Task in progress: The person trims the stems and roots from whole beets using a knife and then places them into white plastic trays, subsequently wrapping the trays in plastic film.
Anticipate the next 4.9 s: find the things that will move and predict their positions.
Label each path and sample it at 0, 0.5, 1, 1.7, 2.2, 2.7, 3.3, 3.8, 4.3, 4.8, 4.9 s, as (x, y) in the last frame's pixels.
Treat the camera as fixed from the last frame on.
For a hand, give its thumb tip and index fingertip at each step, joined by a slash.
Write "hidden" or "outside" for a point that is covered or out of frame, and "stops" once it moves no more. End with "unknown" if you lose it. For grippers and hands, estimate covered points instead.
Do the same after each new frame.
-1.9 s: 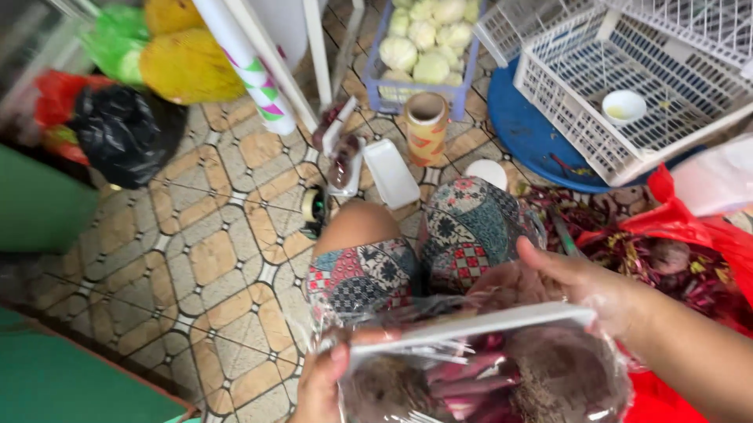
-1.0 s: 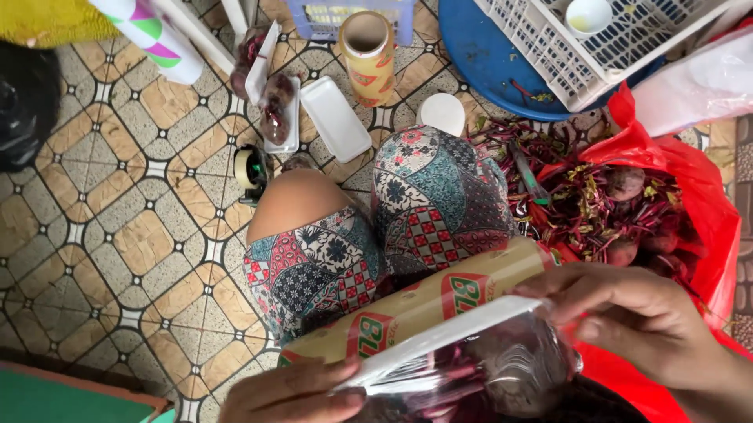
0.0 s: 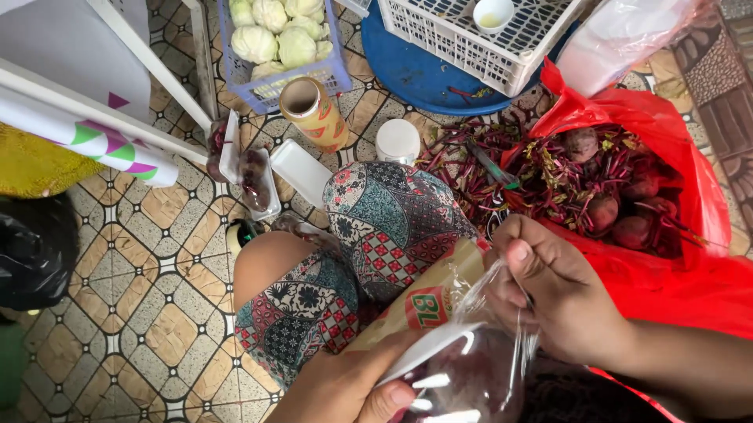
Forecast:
film-wrapped white tray of beets: (453, 376) outside outside (311, 246) (344, 234) (362, 235) (379, 228) (373, 239) (394, 225) stops
left hand: (407, 387)/(428, 333) outside/(434, 394) (414, 399)/(420, 389) (201, 268)/(239, 211) (279, 201)/(319, 199) (307, 192)/(349, 177) (309, 211)/(356, 175) (299, 167)/(311, 175) (340, 135)/(353, 144) (314, 167)/(358, 149) (320, 167)/(358, 152)
right hand: (513, 251)/(511, 268) (418, 332)/(421, 337) (470, 336)/(436, 317) (380, 235)/(361, 212) (367, 198)/(338, 179) (342, 137)/(357, 156) (392, 114)/(393, 125) (351, 119)/(355, 148) (360, 150)/(350, 167) (368, 155)/(365, 177) (360, 155)/(357, 178)

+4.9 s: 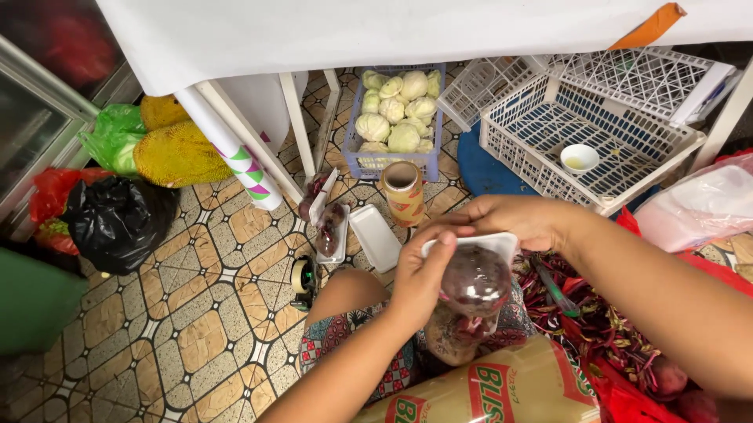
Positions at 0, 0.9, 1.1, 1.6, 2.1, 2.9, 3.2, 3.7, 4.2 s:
film-wrapped white tray of beets: (471, 291) (456, 289) (454, 287) (336, 213) (350, 258) (414, 259) (420, 268) (443, 280) (462, 299)
long yellow roll of plastic film: (482, 391) (482, 391) (482, 391) (450, 400) (515, 161) (504, 182) stops
left hand: (445, 227)/(470, 226) (425, 216)/(446, 226) (421, 210)/(441, 223) (251, 190)/(282, 174) (294, 212)/(318, 222) (389, 243)/(393, 242) (442, 248)/(430, 234) (307, 297)/(311, 296) (302, 290)/(304, 298)
right hand: (457, 232)/(447, 248) (466, 225)/(459, 232) (453, 225)/(436, 235) (550, 379)/(562, 348) (580, 142)/(597, 155) (441, 208)/(450, 209) (437, 233)/(429, 245) (452, 248)/(442, 245) (369, 243)/(343, 236)

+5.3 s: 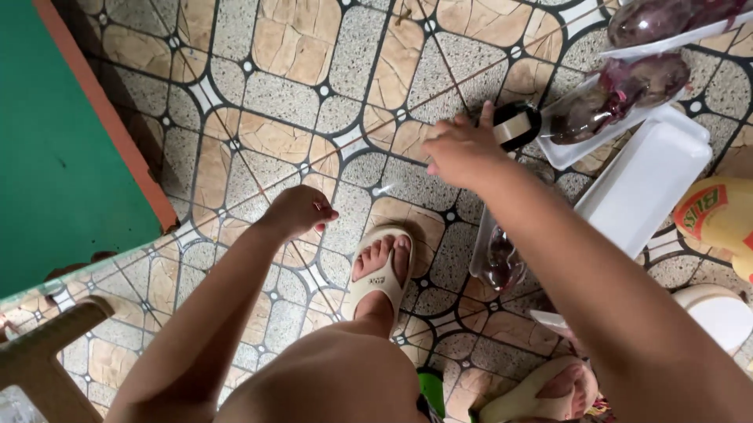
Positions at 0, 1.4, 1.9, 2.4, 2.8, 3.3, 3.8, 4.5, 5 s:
film-wrapped white tray of beets: (555, 323) (555, 323) (571, 316) (582, 303) (580, 311) (587, 317) stops
left hand: (333, 218)/(331, 220) (575, 379)/(570, 392) (538, 318)/(529, 319) (532, 271)/(531, 269) (540, 282)/(547, 278) (474, 158)/(446, 150) (413, 166)/(393, 168) (369, 189)/(370, 190) (495, 255)/(475, 197)
right hand: (431, 175)/(424, 156) (668, 404)/(657, 399) (617, 357)/(621, 358) (646, 356)/(648, 360) (637, 355)/(632, 345) (545, 174)/(554, 122) (493, 174)/(493, 109) (422, 147)/(428, 140) (608, 272)/(608, 252)

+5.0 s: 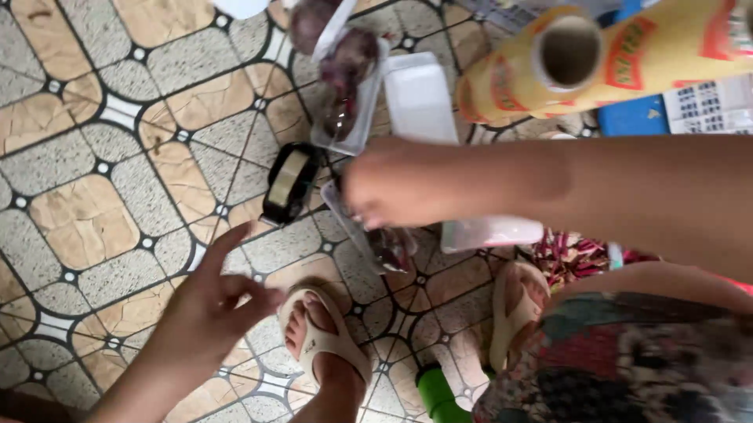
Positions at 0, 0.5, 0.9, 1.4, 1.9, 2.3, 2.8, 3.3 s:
film-wrapped white tray of beets: (492, 233) (492, 233) (490, 224) (496, 229) (500, 228) (491, 229) (508, 220) (447, 170)
left hand: (281, 290)/(248, 253) (520, 196)/(487, 170) (492, 212)/(478, 206) (478, 215)/(472, 214) (476, 222)/(456, 216) (484, 226)/(440, 219) (453, 203)/(434, 202) (410, 106)/(411, 123)
right hand: (374, 228)/(366, 213) (571, 190)/(571, 170) (547, 199)/(548, 182) (550, 212)/(546, 202) (550, 211)/(539, 201) (533, 223)/(527, 201) (541, 250)/(548, 194) (475, 215)/(479, 171)

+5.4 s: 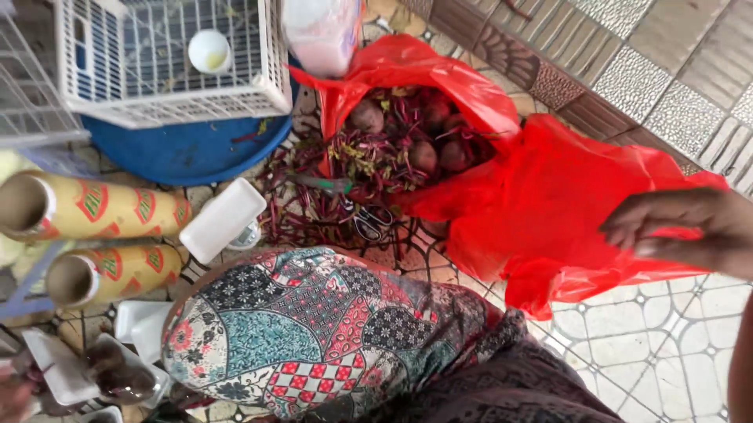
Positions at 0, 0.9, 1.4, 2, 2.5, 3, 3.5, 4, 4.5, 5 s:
oval beet with short stems: hidden (431, 162) (294, 186) (214, 222) (232, 213) stops
round beet with stems: (422, 157) (422, 157) (422, 157) (422, 157) (422, 157) (458, 154) (400, 163) (275, 218) (276, 217) (282, 215)
green-handled knife: (322, 183) (322, 183) (322, 183) (322, 183) (322, 183) (322, 183) (322, 183) (322, 183) (332, 183) (345, 199)
left hand: (28, 318)/(22, 297) (272, 229)/(273, 219) (123, 324)/(111, 320) (83, 405)/(85, 376) (112, 357)/(106, 344) (164, 291)/(150, 283) (154, 279)/(177, 258) (282, 212)/(290, 219) (311, 231)/(284, 214) (307, 233)/(289, 210)
right hand: (640, 250)/(608, 232) (419, 179)/(436, 156) (294, 207)/(291, 175) (241, 224)/(204, 216) (265, 215)/(232, 197) (463, 161)/(454, 151) (423, 187)/(424, 134) (304, 241)/(312, 195) (340, 190)/(331, 183) (358, 216)/(342, 198)

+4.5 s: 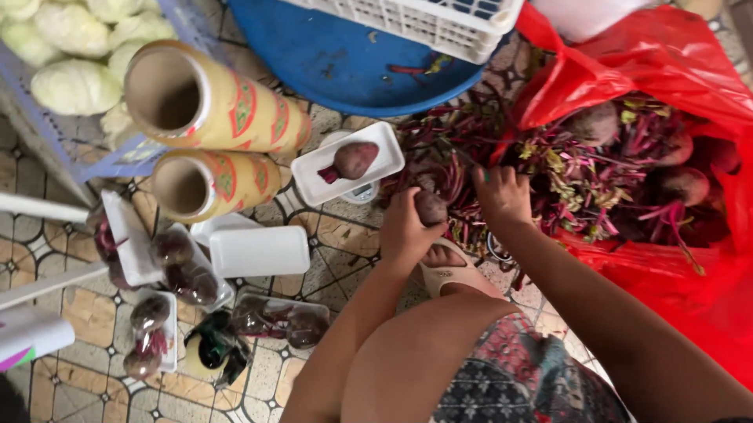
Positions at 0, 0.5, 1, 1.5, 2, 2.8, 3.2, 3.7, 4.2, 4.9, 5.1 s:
round beet with stems: (428, 207) (425, 198) (419, 201) (417, 202) (419, 202) (395, 214) (399, 214) (407, 213) (391, 210) (298, 175) (299, 173)
green-handled knife: (474, 167) (490, 199) (473, 195) (473, 198) (483, 212) (472, 195) (440, 198) (450, 189) (461, 206) (477, 180) (477, 180)
left hand: (444, 227)/(418, 190) (426, 216)/(419, 182) (411, 217)/(412, 184) (408, 213)/(409, 185) (430, 219)/(409, 186) (407, 228)/(387, 195) (403, 232)/(396, 197) (410, 231)/(407, 195) (404, 226)/(378, 194) (321, 179)/(278, 165) (320, 174)/(283, 164)
right hand: (485, 183)/(480, 170) (502, 230)/(493, 201) (479, 213)/(454, 192) (482, 220)/(459, 196) (504, 234)/(479, 209) (491, 217)/(471, 193) (473, 210)/(439, 199) (482, 208)/(452, 193) (489, 226)/(459, 210) (367, 186)/(338, 143) (359, 177)/(337, 140)

